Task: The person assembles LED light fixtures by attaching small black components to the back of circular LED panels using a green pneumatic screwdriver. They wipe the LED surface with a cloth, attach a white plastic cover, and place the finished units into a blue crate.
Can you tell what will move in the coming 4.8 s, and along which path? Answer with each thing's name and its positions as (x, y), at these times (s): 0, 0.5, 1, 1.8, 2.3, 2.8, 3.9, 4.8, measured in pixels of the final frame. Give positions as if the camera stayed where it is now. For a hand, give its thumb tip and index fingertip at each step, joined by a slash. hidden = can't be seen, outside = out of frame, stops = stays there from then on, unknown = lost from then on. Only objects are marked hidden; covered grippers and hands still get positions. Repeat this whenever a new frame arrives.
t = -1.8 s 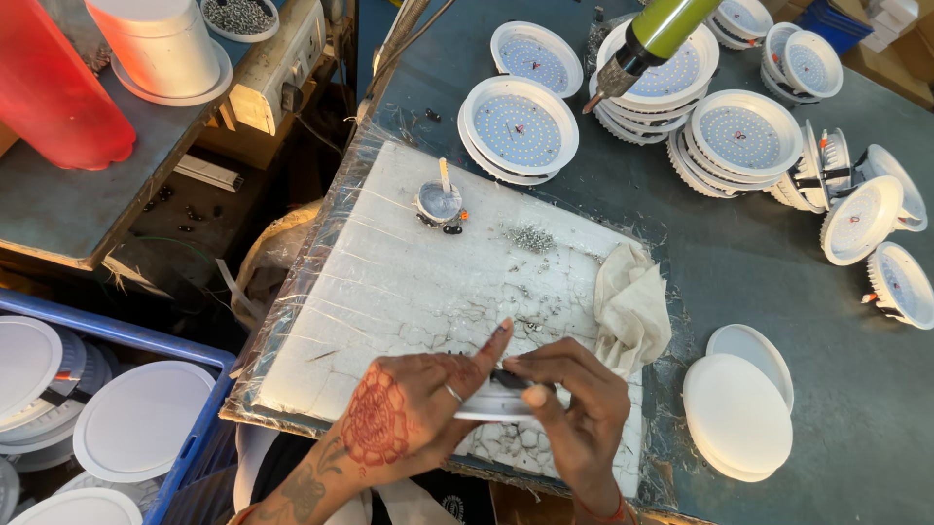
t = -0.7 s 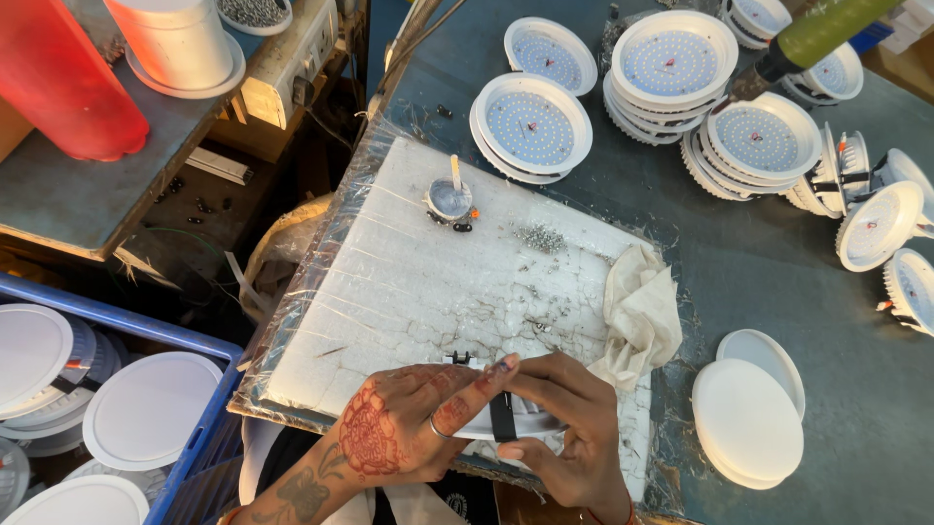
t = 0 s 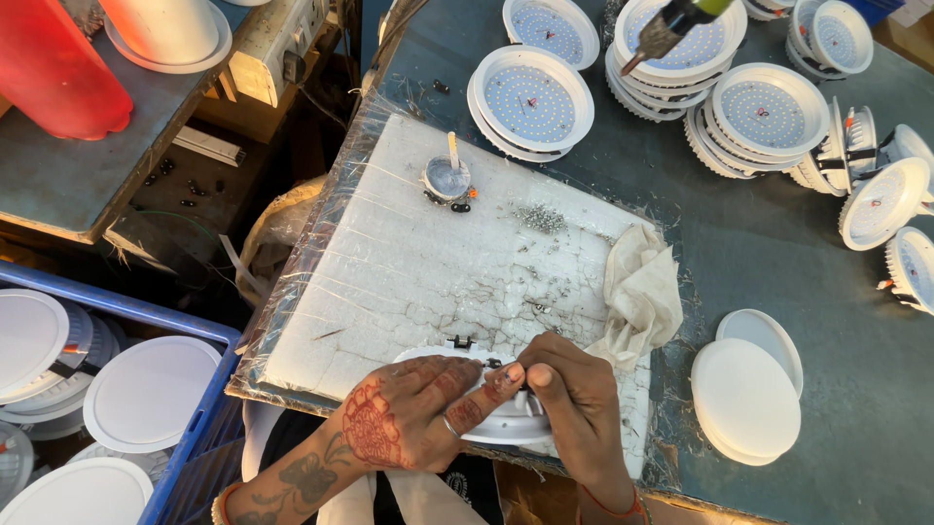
round white LED fixture with black clips: (482, 397) (488, 379) (492, 388) (498, 376) (510, 350) (507, 342) (506, 356) (502, 348)
green pneumatic screwdriver: (693, 12) (693, 12) (693, 12) (693, 12) (693, 12) (693, 12) (693, 12) outside
left hand: (459, 397)/(507, 369) (478, 399)/(510, 348) (470, 415)/(511, 374) (474, 393)/(496, 352) (504, 379)/(524, 328) (498, 369)/(517, 320) (483, 385)/(513, 336) (495, 381)/(510, 323)
right hand: (536, 367)/(502, 373) (542, 345)/(492, 351) (494, 405)/(502, 347) (540, 387)/(525, 320) outside outside (554, 248)/(554, 241) (660, 115)/(669, 93)

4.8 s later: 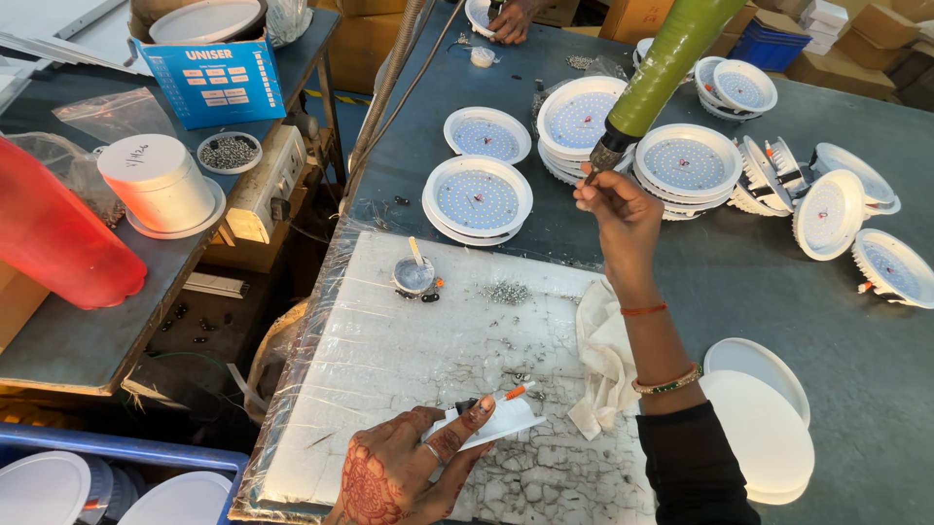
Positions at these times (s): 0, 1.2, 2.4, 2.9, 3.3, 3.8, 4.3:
green pneumatic screwdriver: (664, 66) (575, 72) (668, 76) (737, 323) (737, 386) (736, 436) (729, 451)
left hand: (488, 458)/(487, 397) (491, 455)/(496, 397) (497, 446)/(511, 387) (499, 463)/(512, 414) (500, 461)/(522, 422) (512, 449)/(541, 407) (509, 453)/(535, 408)
right hand: (586, 188)/(588, 169) (494, 239)/(493, 218) (773, 7)/(707, 17) (899, 334)/(747, 311) (868, 408)/(714, 371) (803, 462)/(706, 418) (797, 497)/(674, 428)

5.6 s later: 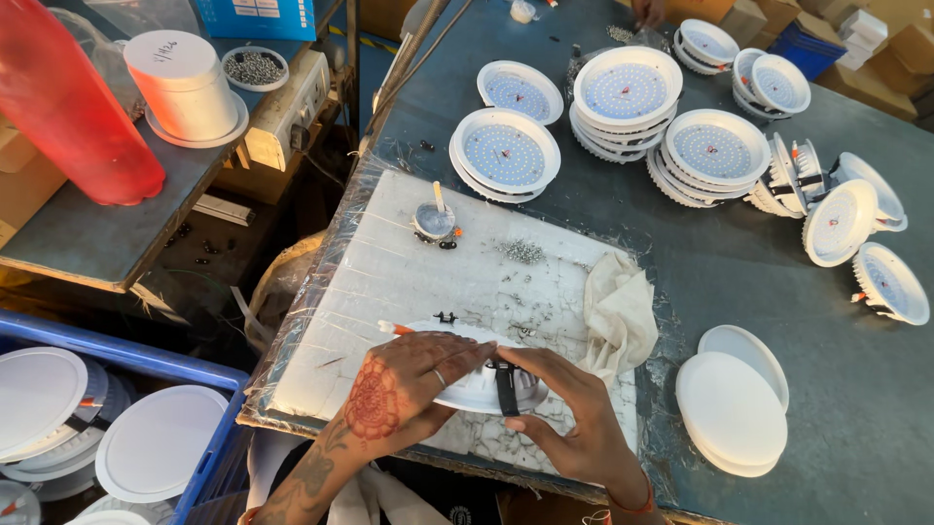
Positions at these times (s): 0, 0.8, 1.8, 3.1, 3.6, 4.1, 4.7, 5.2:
round white LED fixture with black clips: (474, 369) (453, 370) (457, 334) (475, 337) (470, 337) (475, 335) (480, 335) (471, 349)
green pneumatic screwdriver: hidden (758, 157) hidden (726, 61) (695, 46) (710, 18) (765, 22) (785, 299)
left hand: (454, 401)/(487, 348) (464, 401)/(471, 325) (465, 352)/(470, 298) (469, 360)/(481, 317) (474, 361)/(489, 318) (479, 361)/(492, 317) (487, 358)/(502, 316) (485, 382)/(505, 342)
right hand: (502, 423)/(501, 353) (500, 384)/(486, 351) (493, 298)/(471, 306) (594, 240)/(592, 204) (552, 228)/(552, 191) (573, 205)/(582, 173) (867, 1)/(765, 2) outside/(743, 295)

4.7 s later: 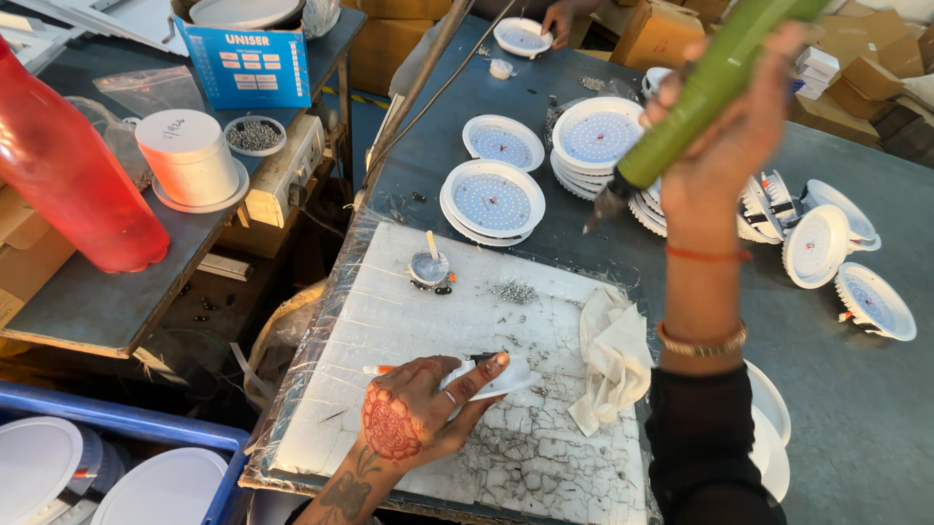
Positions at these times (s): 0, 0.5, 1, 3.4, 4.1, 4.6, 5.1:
round white LED fixture with black clips: (479, 379) (471, 394) (464, 390) outside hidden hidden hidden
green pneumatic screwdriver: (715, 80) (757, 331) (730, 331) hidden (634, 39) stops
round white plastic cover: (768, 455) (768, 455) (768, 455) (768, 455) (768, 455) (711, 428) (713, 428)
left hand: (488, 402)/(499, 359) (487, 427)/(504, 385) (488, 411)/(502, 371) outside unknown
right hand: (797, 63)/(712, 64) (918, 367)/(723, 329) (882, 375)/(690, 342) unknown

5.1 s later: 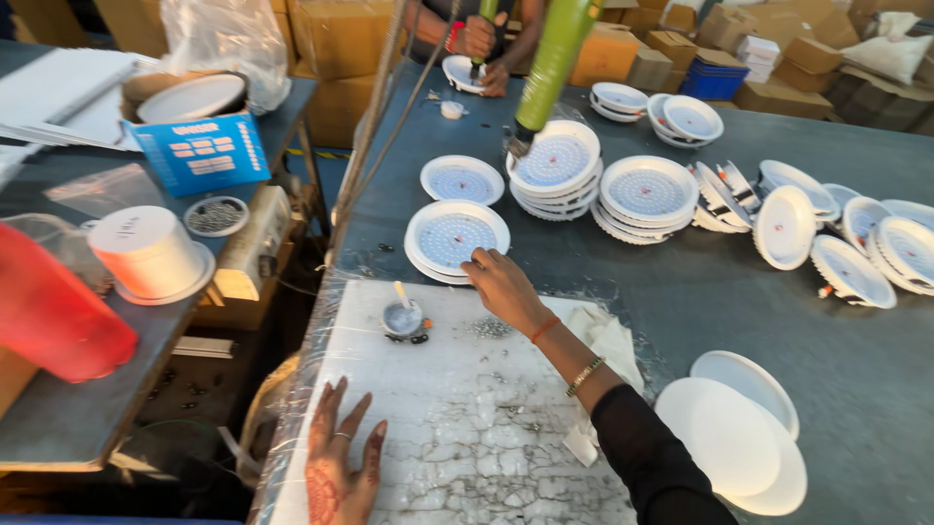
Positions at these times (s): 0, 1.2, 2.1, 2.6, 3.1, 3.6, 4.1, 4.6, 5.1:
off-white cloth: (606, 350) (606, 355) (496, 480) (442, 511) (461, 419) (439, 397) (546, 372) (504, 460) (506, 480)
round white LED panel with exposed LEDs: (458, 236) (457, 431) (461, 435) (462, 427) (448, 434) stops
left hand: (382, 427)/(368, 396) (399, 402)/(393, 375) (404, 425)/(387, 375) (398, 418)/(388, 372) (435, 438)/(412, 371) (422, 383)/(447, 348) (392, 427)/(469, 373) (412, 466)/(453, 400) (396, 481)/(456, 399)
right hand: (474, 282)/(466, 270) (620, 378)/(615, 336) (528, 497)/(514, 463) outside/(465, 503) (495, 436)/(467, 400) (527, 519)/(482, 450) (561, 378)/(554, 349) (511, 450)/(501, 433) (528, 493)/(511, 469)

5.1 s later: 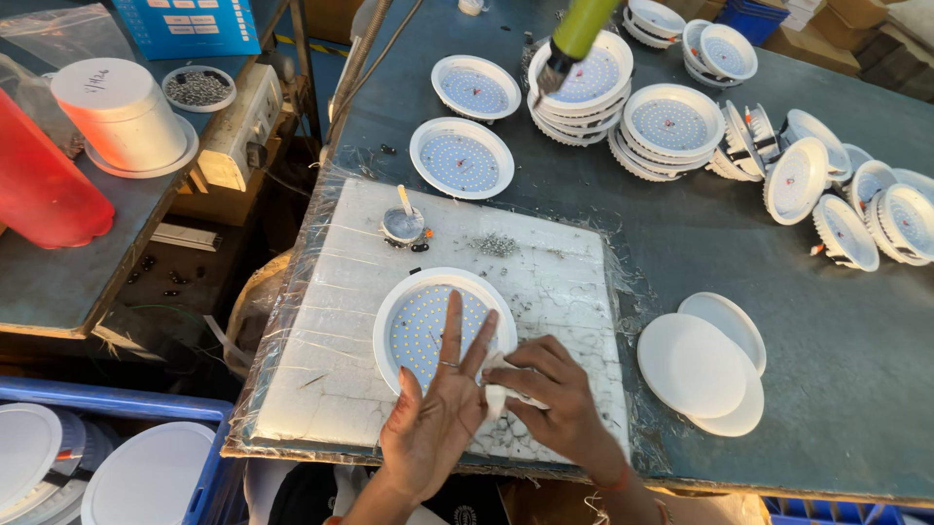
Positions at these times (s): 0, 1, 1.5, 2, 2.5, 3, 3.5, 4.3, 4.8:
off-white cloth: (498, 384) (618, 286) (628, 304) stops
round white plastic cover: (692, 365) (692, 365) (692, 365) (687, 369) (690, 371) (714, 365) (527, 344) (392, 320) (475, 342)
left hand: (394, 373)/(454, 307) (408, 368)/(417, 283) (378, 298)/(367, 274) (394, 309)/(385, 287) (395, 306)/(386, 287) (380, 305)/(376, 287) (470, 368)/(450, 322) (346, 323)/(363, 307) (446, 357)/(453, 342)
right hand: (514, 398)/(502, 375) (606, 311)/(621, 273) (659, 317)/(679, 278) (673, 383)/(741, 339) (666, 394)/(744, 348) (685, 404)/(730, 347) (616, 342)/(546, 311) (508, 333)/(515, 308) (527, 343)/(508, 309)

